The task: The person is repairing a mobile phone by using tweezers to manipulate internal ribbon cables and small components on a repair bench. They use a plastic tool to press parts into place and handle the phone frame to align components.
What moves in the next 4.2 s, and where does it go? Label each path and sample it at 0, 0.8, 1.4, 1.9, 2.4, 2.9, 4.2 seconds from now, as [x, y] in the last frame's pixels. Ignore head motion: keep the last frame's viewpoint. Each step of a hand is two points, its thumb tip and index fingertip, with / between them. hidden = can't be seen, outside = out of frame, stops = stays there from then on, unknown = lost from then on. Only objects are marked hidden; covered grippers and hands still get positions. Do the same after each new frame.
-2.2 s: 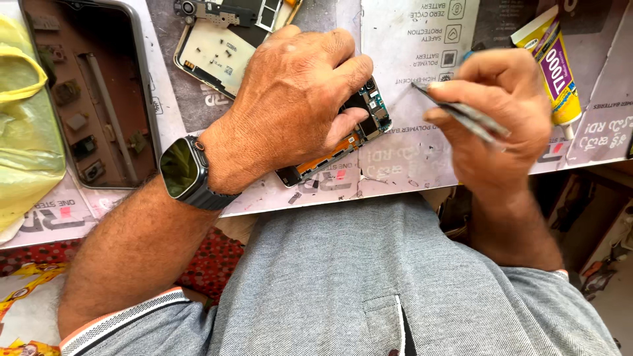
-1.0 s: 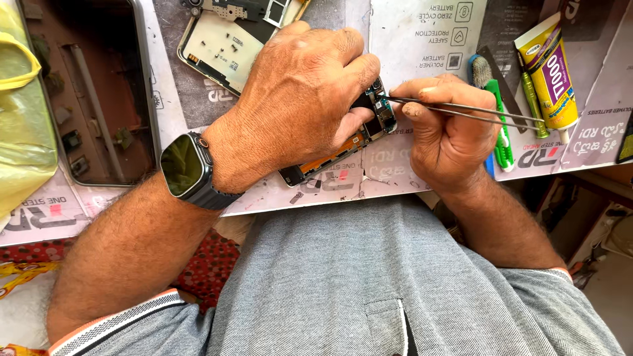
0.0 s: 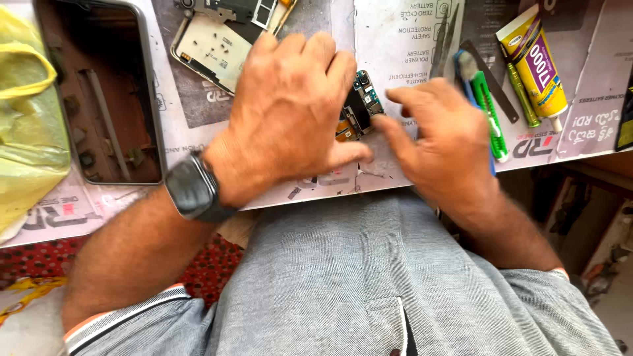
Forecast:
opened phone frame with circuit board: [353, 117] [350, 139] [343, 146] [337, 148] [336, 147] [337, 149] [350, 147]
left hand: [362, 147]/[336, 78] [377, 118]/[363, 83] [367, 107]/[371, 93] [361, 107]/[368, 94] [360, 109]/[366, 97] [361, 109]/[365, 97] [369, 108]/[363, 93]
right hand: [382, 116]/[395, 93] [394, 118]/[379, 106] [397, 98]/[377, 104] [391, 102]/[373, 105] [386, 102]/[372, 105] [384, 99]/[371, 105] [369, 131]/[366, 108]

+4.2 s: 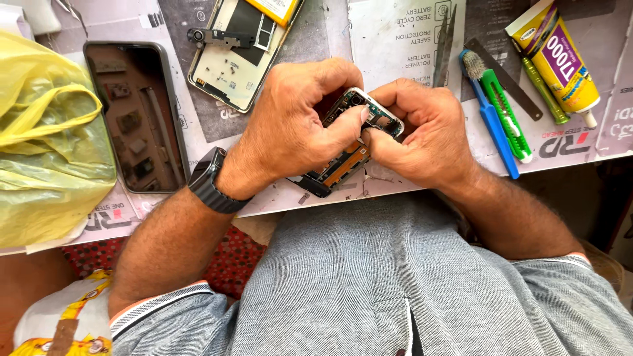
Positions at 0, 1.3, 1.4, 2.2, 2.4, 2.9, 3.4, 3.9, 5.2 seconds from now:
opened phone frame with circuit board: [346, 148] [344, 158] [344, 159] [343, 161] [345, 159] [349, 154] [346, 157] [344, 159] [351, 154]
left hand: [359, 111]/[353, 97] [350, 126]/[364, 109] [350, 125]/[363, 110] [349, 125]/[358, 112] [351, 124]/[360, 111] [349, 121]/[357, 108] [356, 116]/[354, 110] [355, 119]/[354, 109] [346, 118]/[364, 97]
right hand: [367, 132]/[364, 110] [377, 119]/[379, 118] [376, 119]/[380, 120] [376, 119]/[379, 122] [377, 120]/[376, 119] [375, 126]/[373, 115] [368, 127]/[369, 119] [367, 133]/[369, 118] [381, 119]/[375, 112]

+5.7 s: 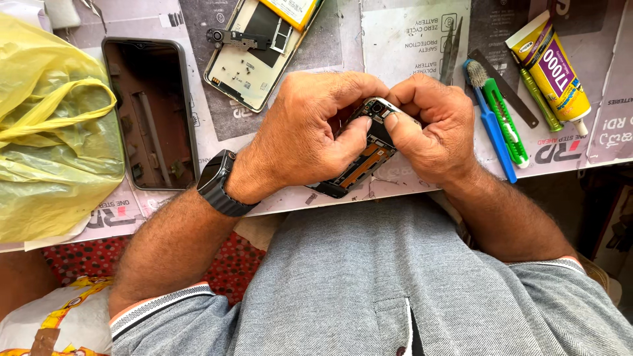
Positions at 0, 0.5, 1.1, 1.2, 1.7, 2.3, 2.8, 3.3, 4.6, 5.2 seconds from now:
left hand: [365, 119]/[383, 96] [366, 122]/[381, 98] [363, 119]/[374, 99] [364, 120]/[375, 100] [369, 116]/[383, 100] [380, 102]/[385, 94] [384, 117]/[398, 92] [388, 111]/[393, 94] [378, 121]/[379, 104] [379, 115]/[379, 98]
right hand: [393, 116]/[392, 113] [392, 116]/[390, 113] [400, 108]/[399, 110] [400, 107]/[399, 110] [394, 111]/[393, 109] [391, 102]/[391, 106] [401, 98]/[397, 99] [413, 91]/[409, 92] [413, 111]/[404, 106] [408, 107]/[404, 100]

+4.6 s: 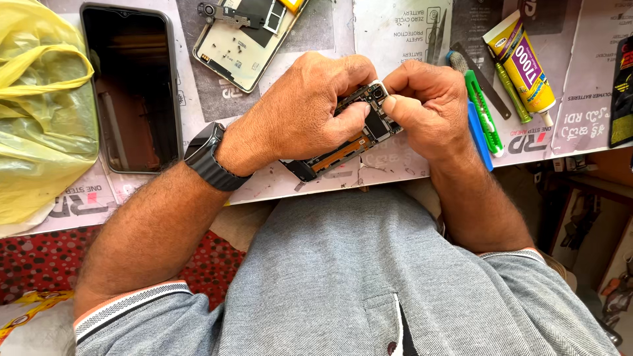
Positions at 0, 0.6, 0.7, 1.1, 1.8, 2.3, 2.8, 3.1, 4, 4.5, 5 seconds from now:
right hand: [393, 102]/[384, 99] [389, 99]/[385, 93] [389, 99]/[384, 92] [389, 97]/[384, 96] [383, 103]/[380, 103] [383, 105]/[381, 103] [383, 105]/[378, 104] [382, 105]/[379, 103] [382, 114]/[378, 103] [386, 120]/[377, 105] [389, 97]/[378, 108]

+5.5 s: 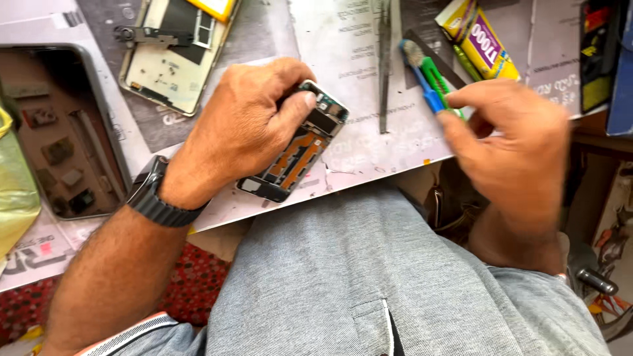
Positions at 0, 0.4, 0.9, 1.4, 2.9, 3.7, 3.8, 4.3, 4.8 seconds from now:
opened phone frame with circuit board: [295, 144] [298, 140] [285, 150] [280, 154] [277, 158] [275, 157] [274, 158] stops
metal tweezers: [384, 65] [384, 65] [452, 133] [394, 146] [385, 147] [384, 145] [383, 145] [388, 145] [374, 88]
left hand: [308, 96]/[306, 87] [309, 96]/[312, 73] [299, 103]/[309, 84] [300, 107]/[309, 91] [297, 107]/[304, 98] [298, 109]/[302, 100] stops
right hand: [442, 110]/[453, 93] [383, 86]/[379, 51] [411, 141]/[419, 120] [373, 139]/[378, 132] [367, 141]/[368, 135] [368, 137]/[367, 134] [368, 137]/[366, 134] [367, 137]/[371, 132] [347, 100]/[348, 91]

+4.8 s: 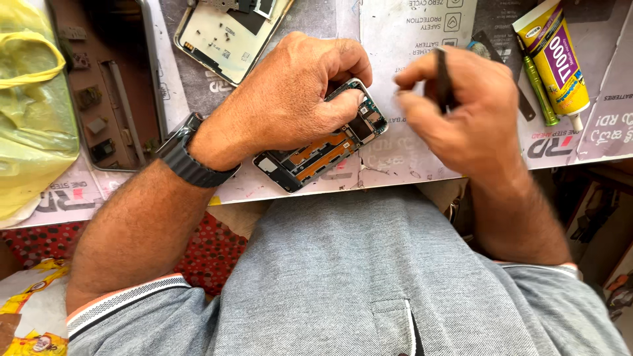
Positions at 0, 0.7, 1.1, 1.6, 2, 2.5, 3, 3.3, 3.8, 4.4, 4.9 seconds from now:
metal tweezers: [443, 81] [418, 70] [415, 65] [418, 68] [417, 67] [415, 66] [410, 64] [409, 62] [407, 64] [408, 65] [418, 72]
left hand: [353, 93]/[360, 81] [349, 91]/[355, 75] [347, 92]/[354, 74] [346, 87]/[351, 69] stops
right hand: [408, 89]/[412, 81] [374, 96]/[377, 86] [372, 97]/[376, 88] [374, 95]/[374, 85] [372, 96]/[373, 86] [373, 96]/[375, 86] [372, 96]/[377, 87] [371, 95]/[377, 88] [371, 96]/[376, 89] [372, 97]/[374, 89] [379, 108]/[375, 94]

